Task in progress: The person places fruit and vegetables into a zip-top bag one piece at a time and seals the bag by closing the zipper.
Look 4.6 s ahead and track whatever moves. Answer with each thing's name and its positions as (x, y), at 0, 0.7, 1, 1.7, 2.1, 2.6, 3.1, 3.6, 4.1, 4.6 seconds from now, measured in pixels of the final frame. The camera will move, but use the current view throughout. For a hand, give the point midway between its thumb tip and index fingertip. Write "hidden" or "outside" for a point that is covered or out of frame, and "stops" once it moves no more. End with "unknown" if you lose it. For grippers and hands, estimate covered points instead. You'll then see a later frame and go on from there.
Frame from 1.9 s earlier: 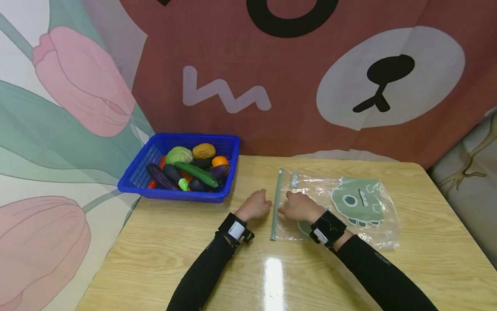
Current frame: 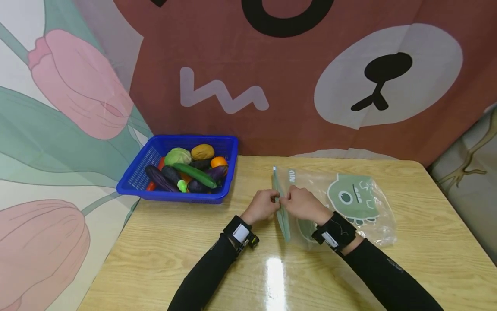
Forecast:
clear zip-top bag with green print: (335, 206) (335, 203) (328, 199) (319, 197) (319, 196) (321, 196) (321, 195) (321, 195) (322, 197) (325, 198)
green cucumber: (195, 174) (195, 174) (195, 174) (195, 174) (195, 174) (195, 174) (195, 174) (195, 174) (198, 176) (203, 166)
left hand: (284, 202) (286, 196) (281, 195) (281, 196) (284, 194) (287, 187) (262, 175) (224, 177) (212, 180) (210, 170)
right hand: (287, 201) (302, 193) (309, 182) (318, 184) (318, 183) (310, 186) stops

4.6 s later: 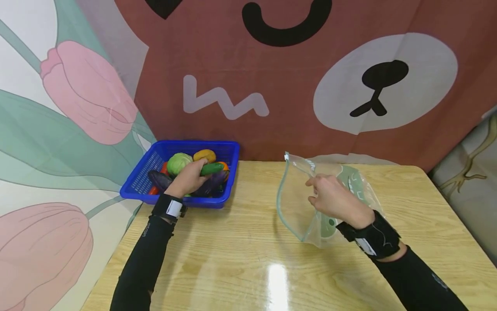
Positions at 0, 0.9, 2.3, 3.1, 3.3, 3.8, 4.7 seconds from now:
clear zip-top bag with green print: (325, 202) (325, 201) (315, 193) (313, 195) (315, 195) stops
green cucumber: (204, 170) (234, 175) (305, 203) (322, 224) (314, 225) stops
left hand: (211, 174) (249, 171) (316, 209) (325, 235) (317, 225) (266, 180) (220, 176)
right hand: (310, 193) (313, 191) (318, 188) (313, 186) (317, 184) (315, 185) (318, 189)

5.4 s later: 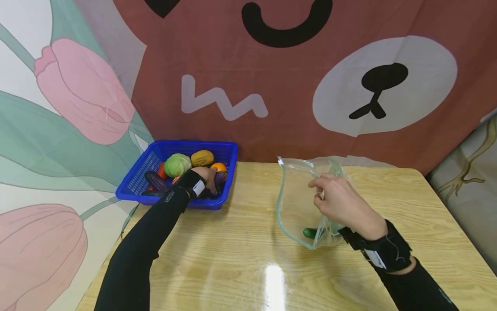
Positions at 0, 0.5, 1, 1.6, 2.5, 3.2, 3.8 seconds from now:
plump purple eggplant: (211, 182) (213, 170) (220, 158) (245, 169) (291, 196) (305, 208) (311, 216)
left hand: (217, 184) (219, 173) (229, 160) (255, 169) (307, 195) (309, 207) (318, 211)

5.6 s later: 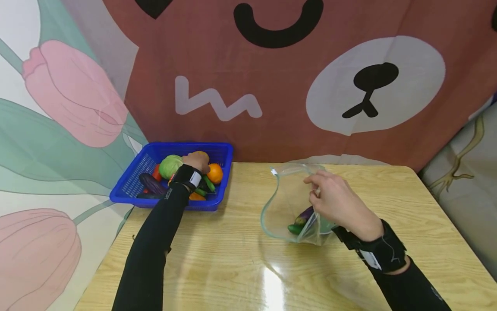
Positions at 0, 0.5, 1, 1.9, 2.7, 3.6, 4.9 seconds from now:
slim black eggplant with bright green stem: hidden hidden hidden (200, 155) (244, 162) (290, 207) (303, 211)

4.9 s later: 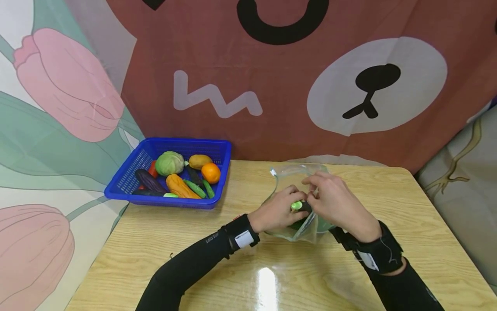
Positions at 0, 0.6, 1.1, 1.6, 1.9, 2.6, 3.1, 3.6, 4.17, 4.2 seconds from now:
slim black eggplant with bright green stem: (302, 211) (301, 216) (304, 224) stops
left hand: (311, 210) (311, 217) (287, 186) (253, 165) (227, 156) (221, 174) (219, 181) (216, 183) (219, 171) (219, 171)

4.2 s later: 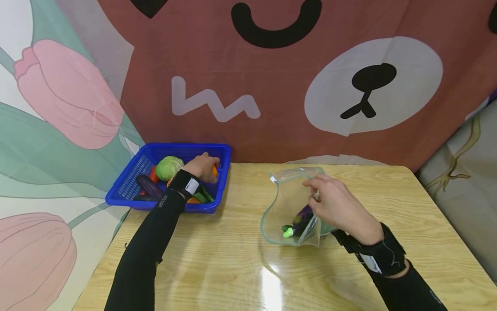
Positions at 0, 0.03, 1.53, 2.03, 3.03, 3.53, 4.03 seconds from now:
orange: (210, 171) (211, 171) (272, 202) (294, 209) (303, 204) (306, 199) (308, 193)
left hand: (218, 175) (219, 174) (284, 208) (305, 217) (310, 209) (312, 200) (302, 199)

